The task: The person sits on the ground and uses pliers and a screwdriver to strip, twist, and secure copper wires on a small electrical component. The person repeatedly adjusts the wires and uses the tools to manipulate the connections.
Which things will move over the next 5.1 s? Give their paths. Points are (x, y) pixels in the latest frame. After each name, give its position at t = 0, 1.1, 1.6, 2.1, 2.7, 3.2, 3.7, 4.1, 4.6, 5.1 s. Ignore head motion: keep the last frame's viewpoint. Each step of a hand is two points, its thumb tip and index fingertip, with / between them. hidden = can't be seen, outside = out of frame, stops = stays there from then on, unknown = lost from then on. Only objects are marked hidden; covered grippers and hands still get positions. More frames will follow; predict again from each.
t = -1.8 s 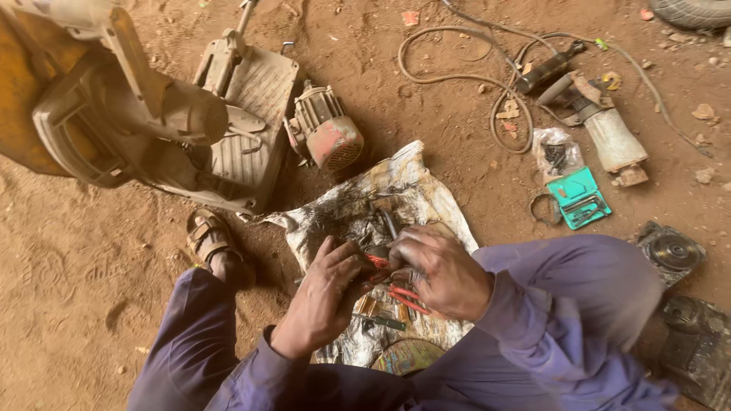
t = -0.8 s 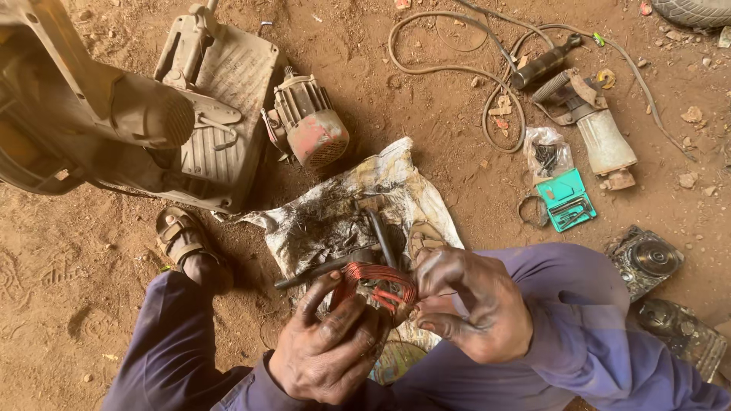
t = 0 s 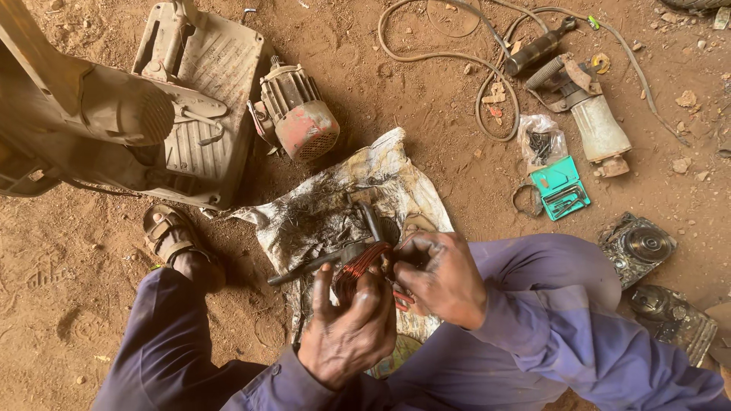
copper wire coil: (365, 272) (367, 256) (351, 246) (350, 237) (349, 244) (360, 252) (372, 267) (362, 284) (367, 289) (369, 299)
left hand: (363, 294)/(377, 280) (367, 279)/(361, 284) (368, 281)/(372, 259) (361, 259)/(352, 237) (358, 259)/(357, 244) (337, 254)/(323, 237) (394, 301)/(365, 226) (370, 312)/(390, 281) (373, 314)/(383, 303) (352, 300)/(404, 297)
right hand: (396, 267)/(396, 269) (378, 259)/(369, 254) (389, 260)/(375, 251) (381, 255)/(367, 246) (394, 254)/(378, 244) (394, 249)/(385, 242) (384, 270)/(383, 260) (387, 257)/(380, 246) (385, 262)/(396, 261) (391, 245)/(393, 255)

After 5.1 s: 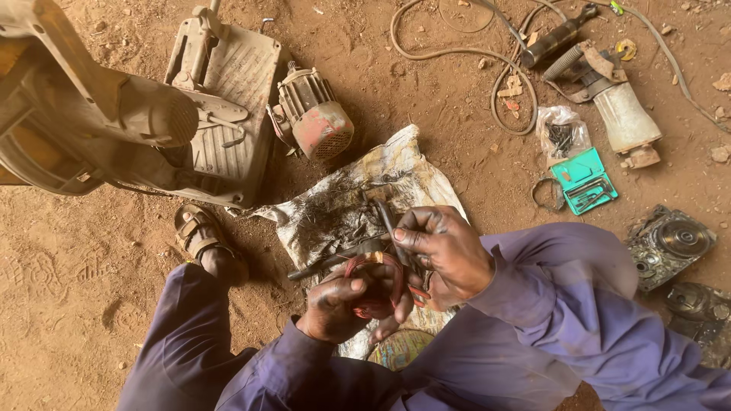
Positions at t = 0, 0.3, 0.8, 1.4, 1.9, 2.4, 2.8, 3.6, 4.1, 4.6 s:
copper wire coil: (375, 284) (375, 288) (367, 288) (281, 271) (269, 275) (328, 258) (328, 260) (337, 261) stops
green-handled screwdriver: (383, 315) (383, 315) (383, 315) (383, 315) (367, 307) (379, 261) (362, 262) (360, 261) (359, 258) (365, 255)
left hand: (358, 284)/(410, 284) (354, 277)/(413, 281) (331, 258)/(400, 272) (242, 258)/(294, 237) (271, 266)/(281, 264) (334, 251)/(322, 245) (316, 242)/(311, 246) (332, 248)/(337, 261) (337, 252)/(339, 262) (329, 249)/(335, 260)
right hand: (399, 235)/(401, 244) (396, 249)/(397, 239) (392, 273)/(381, 248) (398, 278)/(404, 271) (374, 312)/(366, 297) (393, 278)/(389, 258) (381, 275)/(374, 262) (387, 273)/(376, 260) (388, 267)/(378, 260) (393, 260)/(399, 264)

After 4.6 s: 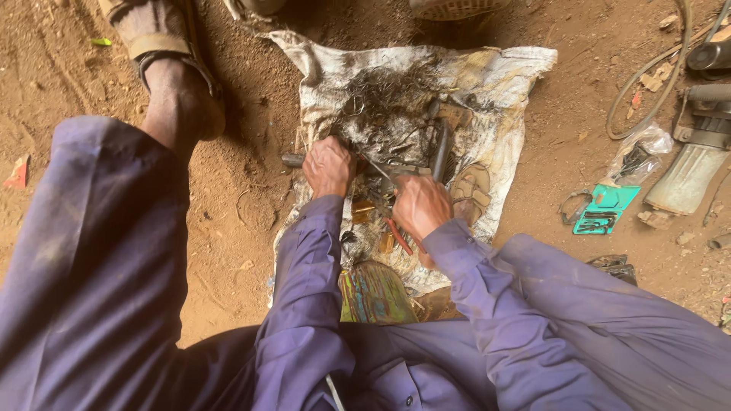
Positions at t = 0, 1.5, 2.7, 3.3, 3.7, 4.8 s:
copper wire coil: (344, 151) (343, 150) (343, 150) (345, 153) (369, 158) (430, 223)
green-handled screwdriver: (384, 174) (385, 178) (380, 176) (389, 167) (404, 147) hidden
left hand: (338, 137)/(340, 156) (340, 140)/(332, 156) (340, 142)/(330, 154) (341, 144)/(333, 153) (373, 138)/(369, 136) (414, 202)/(422, 192)
right hand: (409, 194)/(412, 201) (409, 196)/(408, 200) (401, 196)/(394, 197) (397, 178)/(392, 171) (396, 157)/(401, 144) (476, 204)/(459, 213)

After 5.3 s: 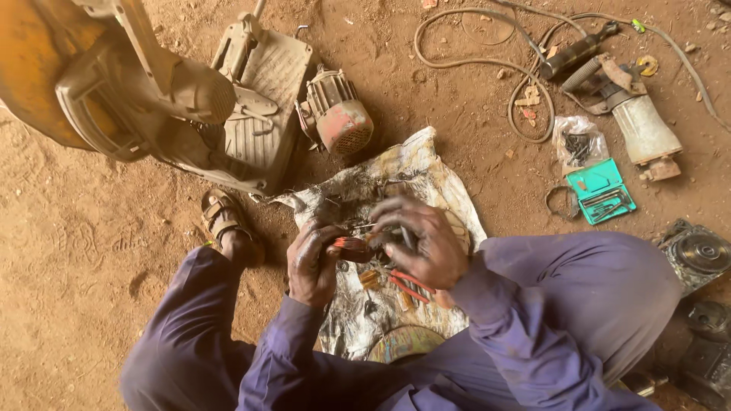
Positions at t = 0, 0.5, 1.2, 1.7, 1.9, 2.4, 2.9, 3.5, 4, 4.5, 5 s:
copper wire coil: (353, 248) (362, 238) (349, 255) (353, 258) (356, 255) (352, 243) (359, 238) (365, 234) (365, 237) (373, 251) (367, 250)
left hand: (339, 239)/(342, 232) (362, 224)/(359, 224) (330, 253)/(339, 236) (353, 260)/(347, 243) (361, 254)/(349, 241) (348, 233)/(345, 233) (345, 237)/(349, 225) (358, 239)/(355, 227) (345, 234)/(352, 225) (350, 224)/(360, 226) (351, 224)/(361, 227)
right hand: (385, 242)/(376, 230) (388, 221)/(383, 225) (386, 236)/(373, 237) (380, 257)/(378, 248) (382, 252)/(385, 244) (382, 242)/(387, 242) (379, 233)/(377, 220) (376, 232)/(372, 215) (403, 206)/(399, 206) (382, 231)/(354, 239) (381, 246)/(366, 251)

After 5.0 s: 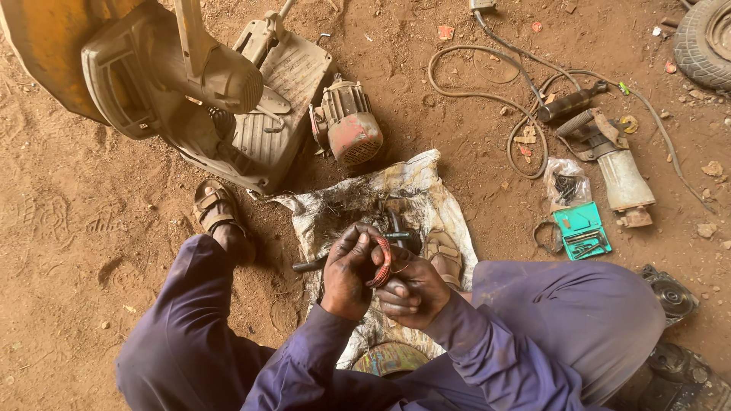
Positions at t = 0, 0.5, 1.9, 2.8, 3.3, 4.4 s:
copper wire coil: (379, 260) (374, 266) (374, 258) (379, 262) (370, 262) (369, 249)
left hand: (365, 232)/(375, 236) (354, 236)/(363, 240) (357, 238)/(362, 241) (369, 240)/(368, 246) (352, 242)/(359, 238) (353, 229)/(358, 226)
right hand: (394, 257)/(380, 260) (393, 261)/(384, 259) (402, 258)/(394, 251) (404, 250)/(397, 249) (398, 264)/(393, 254) (405, 245)/(391, 240)

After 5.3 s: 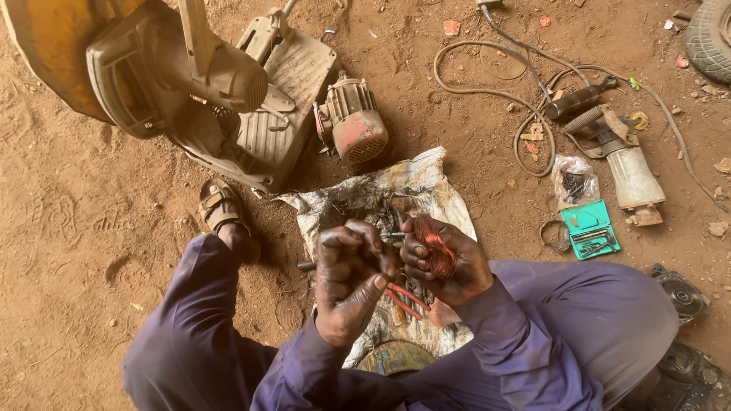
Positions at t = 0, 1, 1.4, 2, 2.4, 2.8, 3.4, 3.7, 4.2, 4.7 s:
copper wire coil: (434, 249) (438, 255) (426, 265) (414, 247) (402, 245) (431, 254) (436, 240) (427, 245) (425, 247) (409, 258)
left hand: (386, 280)/(359, 245) (392, 254)/(394, 240) (392, 259)/(392, 253) (377, 248)/(378, 256) (372, 249)/(375, 261) (371, 248)/(374, 253) (393, 263)/(396, 256) (398, 265)/(402, 258) (404, 270)/(403, 262) (408, 276)/(409, 262)
right hand: (441, 227)/(408, 228) (418, 250)/(401, 254) (414, 264)/(390, 259) (444, 226)/(402, 236) (430, 248)/(397, 241) (461, 237)/(422, 246) (463, 213)/(429, 235) (460, 219)/(430, 238) (458, 222)/(429, 243) (414, 238)/(395, 262)

